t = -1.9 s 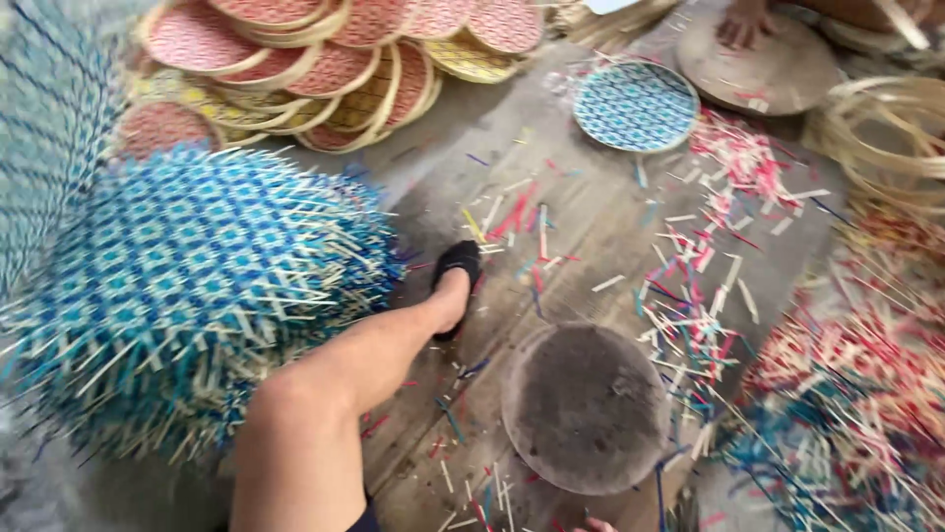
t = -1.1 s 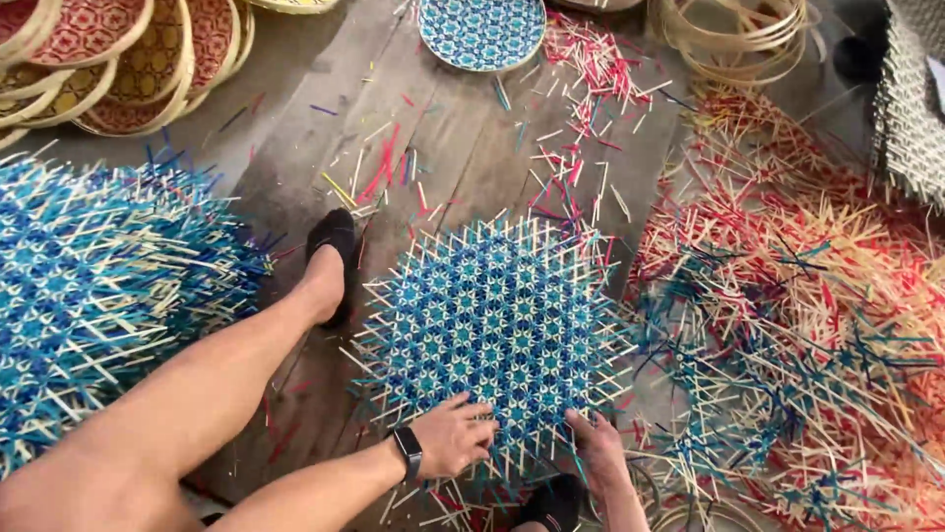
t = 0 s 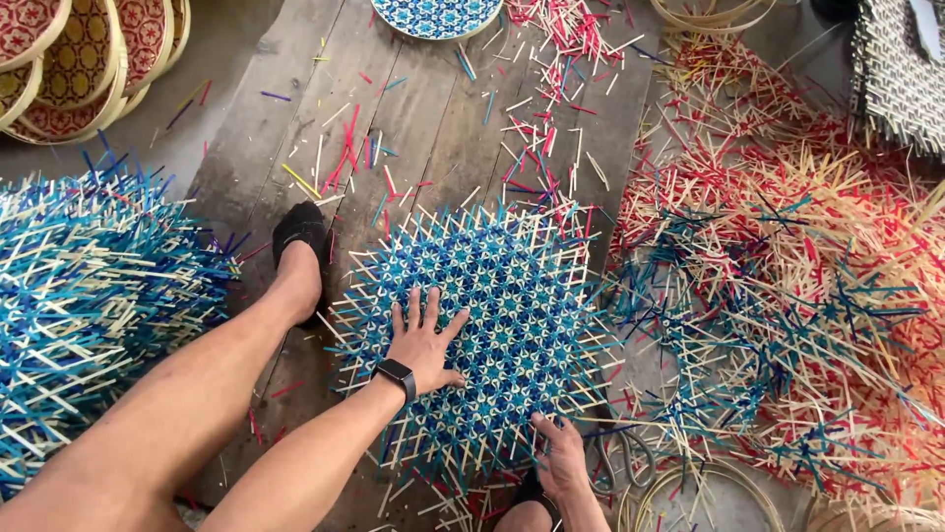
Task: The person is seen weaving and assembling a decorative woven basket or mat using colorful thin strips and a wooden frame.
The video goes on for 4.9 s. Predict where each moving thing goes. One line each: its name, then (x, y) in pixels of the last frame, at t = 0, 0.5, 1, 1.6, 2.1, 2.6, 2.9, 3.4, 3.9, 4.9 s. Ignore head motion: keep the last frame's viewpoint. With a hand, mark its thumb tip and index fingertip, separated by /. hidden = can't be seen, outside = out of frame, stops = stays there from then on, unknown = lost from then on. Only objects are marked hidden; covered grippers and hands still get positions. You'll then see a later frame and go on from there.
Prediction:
blue patterned woven mat: (475, 340) (474, 336) (481, 315) (490, 317) (493, 330) stops
bamboo hoop: (701, 514) (701, 514) (701, 514) outside (820, 416) (559, 328) (534, 315) (531, 354) (527, 261) (493, 325)
left hand: (462, 386)/(465, 310) (464, 383)/(464, 309) (476, 375)/(475, 303) (480, 374)/(477, 302) (516, 307)/(502, 288) (453, 238)/(468, 260) (426, 228)/(434, 253) (448, 243)/(442, 266) (405, 253)/(417, 279) (410, 312)/(411, 293)
right hand: (536, 418)/(543, 413) (538, 409)/(537, 404) (624, 437)/(620, 437) outside outside (705, 318)/(697, 290) (664, 304)/(646, 286) (649, 322)/(629, 303) (633, 338)/(607, 353) (582, 333)/(591, 326)

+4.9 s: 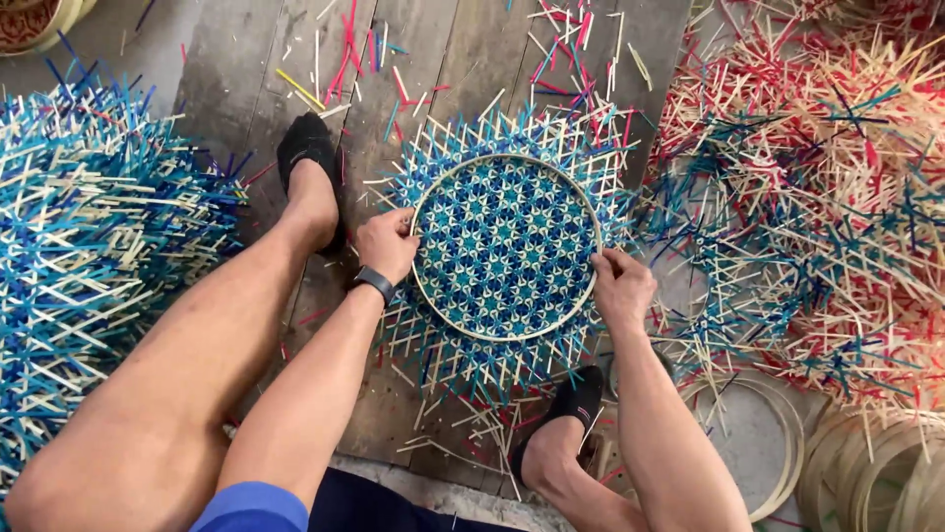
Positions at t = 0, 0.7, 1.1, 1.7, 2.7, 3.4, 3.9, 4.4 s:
blue patterned woven mat: (505, 248) (505, 248) (505, 248) (505, 248) (511, 242) (513, 248) (498, 253) (494, 271)
bamboo hoop: (505, 247) (505, 250) (510, 250) (503, 259) (511, 255) (511, 268) (495, 261) (492, 275)
left hand: (416, 233)/(417, 213) (416, 243)/(412, 227) (423, 248)/(416, 233) (439, 218)/(437, 200) (508, 175)/(511, 168) (503, 183)/(512, 174) (513, 158)/(503, 172) (465, 163)/(457, 178)
right hand: (597, 254)/(607, 247) (592, 254)/(603, 253) (598, 255)/(608, 254) (546, 278)/(573, 244) (468, 335)/(465, 290) (451, 339)/(458, 291) (541, 183)/(539, 182) (569, 204)/(564, 232)

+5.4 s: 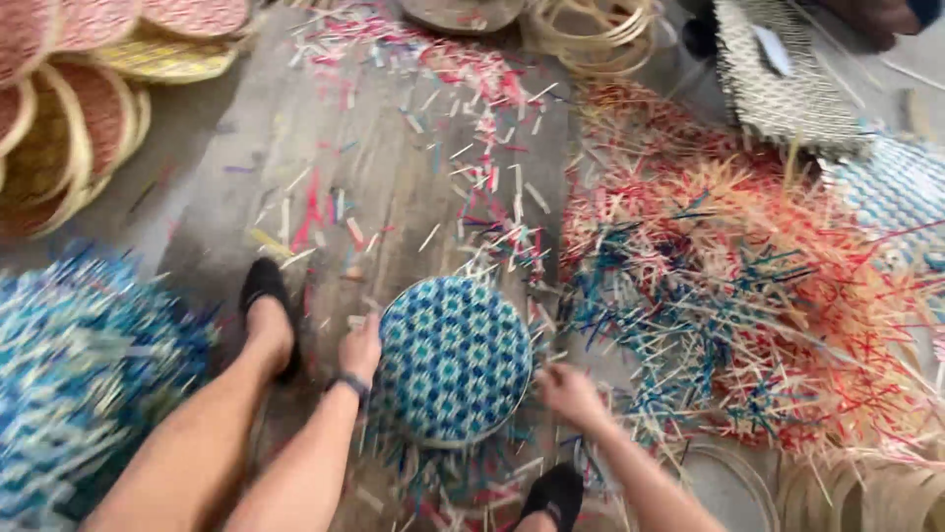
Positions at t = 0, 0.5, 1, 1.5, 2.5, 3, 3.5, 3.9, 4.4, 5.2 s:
blue patterned woven mat: (450, 362) (464, 320) (473, 383) (479, 369) (472, 389) (478, 393) (473, 390) (472, 391) (477, 391) (465, 392)
round wooden mold with handles: hidden (473, 302) (470, 383) (478, 370) (471, 390) (476, 394) (471, 390) (471, 392) (475, 392) (463, 393)
bamboo hoop: (450, 362) (466, 348) (470, 385) (479, 369) (472, 389) (478, 393) (473, 390) (472, 391) (477, 391) (465, 392)
large metal scissors: (603, 429) (603, 429) (603, 429) (595, 433) (607, 389) (587, 370) (593, 372) (592, 395) (583, 380) (585, 372)
left hand: (373, 323)/(373, 337) (340, 283)/(357, 281) (423, 353)/(392, 312) (494, 419)/(502, 336) (489, 428)/(494, 345) (474, 440)/(511, 357) (515, 365)/(441, 345) (519, 391)/(457, 337) (516, 411)/(475, 338) (486, 428)/(493, 359)
right hand: (541, 375)/(546, 377) (615, 334)/(587, 329) (602, 426)/(607, 423) (595, 495)/(600, 477) (576, 416)/(594, 398) (572, 406)/(587, 382) (563, 395)/(574, 378) (578, 404)/(583, 390) (560, 396)/(571, 371) (565, 399)/(578, 385)

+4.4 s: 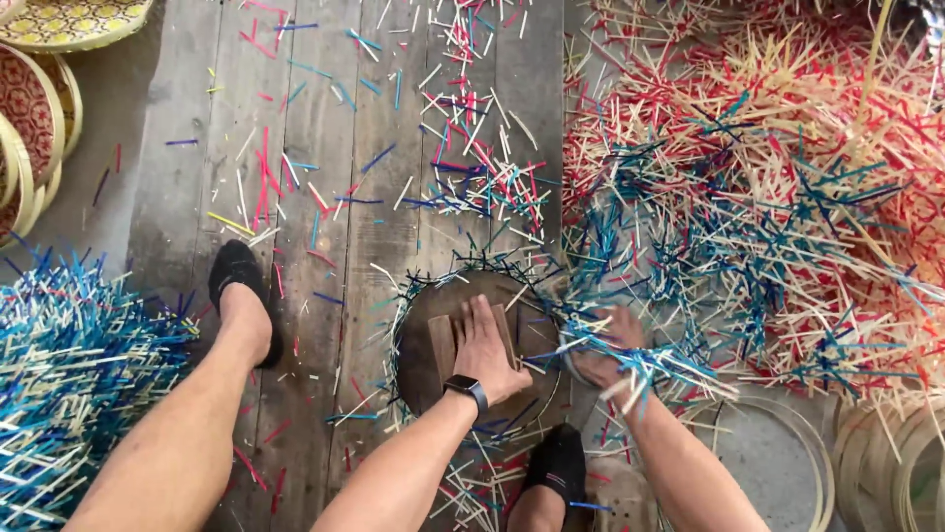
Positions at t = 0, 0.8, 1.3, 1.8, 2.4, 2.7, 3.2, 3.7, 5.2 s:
blue patterned woven mat: (480, 350) (468, 351) (469, 349) (463, 356) (472, 353) (466, 350) (462, 354) (465, 356) (461, 362)
round wooden mold with handles: (480, 350) (469, 351) (470, 349) (464, 356) (472, 352) (467, 350) (463, 353) (466, 355) (463, 361)
bamboo hoop: (480, 350) (468, 351) (469, 349) (463, 356) (472, 353) (466, 350) (462, 354) (465, 356) (461, 362)
large metal scissors: (576, 355) (584, 343) (577, 342) (565, 343) (565, 334) (578, 344) (576, 352) (581, 349) hidden
left hand: (524, 369)/(475, 294) (494, 386)/(497, 314) (483, 394)/(508, 338) (473, 405)/(503, 367) (464, 412)/(494, 384) (517, 362)/(464, 317) (520, 363)/(454, 308) (515, 387)/(464, 315) (454, 412)/(496, 357)
right hand: (577, 346)/(590, 319) (584, 349)/(600, 333) (581, 351)/(593, 349) (571, 340)/(590, 318) (574, 336)/(588, 326) (575, 343)/(599, 318) (582, 346)/(601, 325) (581, 342)/(600, 308) (577, 346)/(581, 324)

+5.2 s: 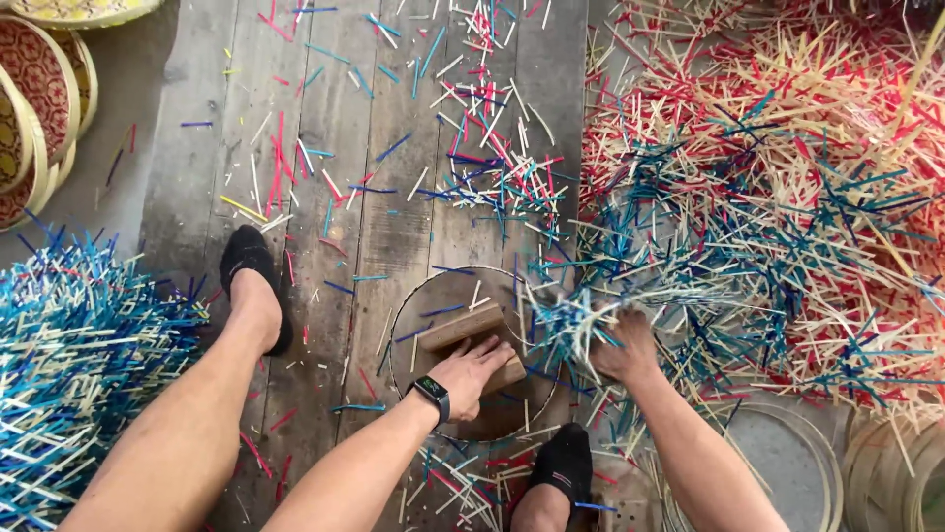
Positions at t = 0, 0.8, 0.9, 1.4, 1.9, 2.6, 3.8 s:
large metal scissors: hidden (689, 482) (710, 408) (730, 341) (664, 296) (635, 341) (635, 341)
tangle of blue and white strip offcuts: (687, 259) (687, 259) (699, 279) (766, 243) (735, 227) (702, 219) (702, 219)
left hand: (464, 402)/(509, 349) (468, 399)/(509, 348) (463, 401)/(505, 349) (466, 398)/(500, 344) (480, 396)/(500, 340) (516, 282)/(505, 276) (406, 299)/(397, 298)
right hand: (590, 342)/(594, 321) (724, 504)/(737, 485) (719, 431)/(736, 417) (720, 354)/(723, 366) (657, 323)/(659, 331) (555, 362)/(558, 361) (542, 380)/(558, 378)

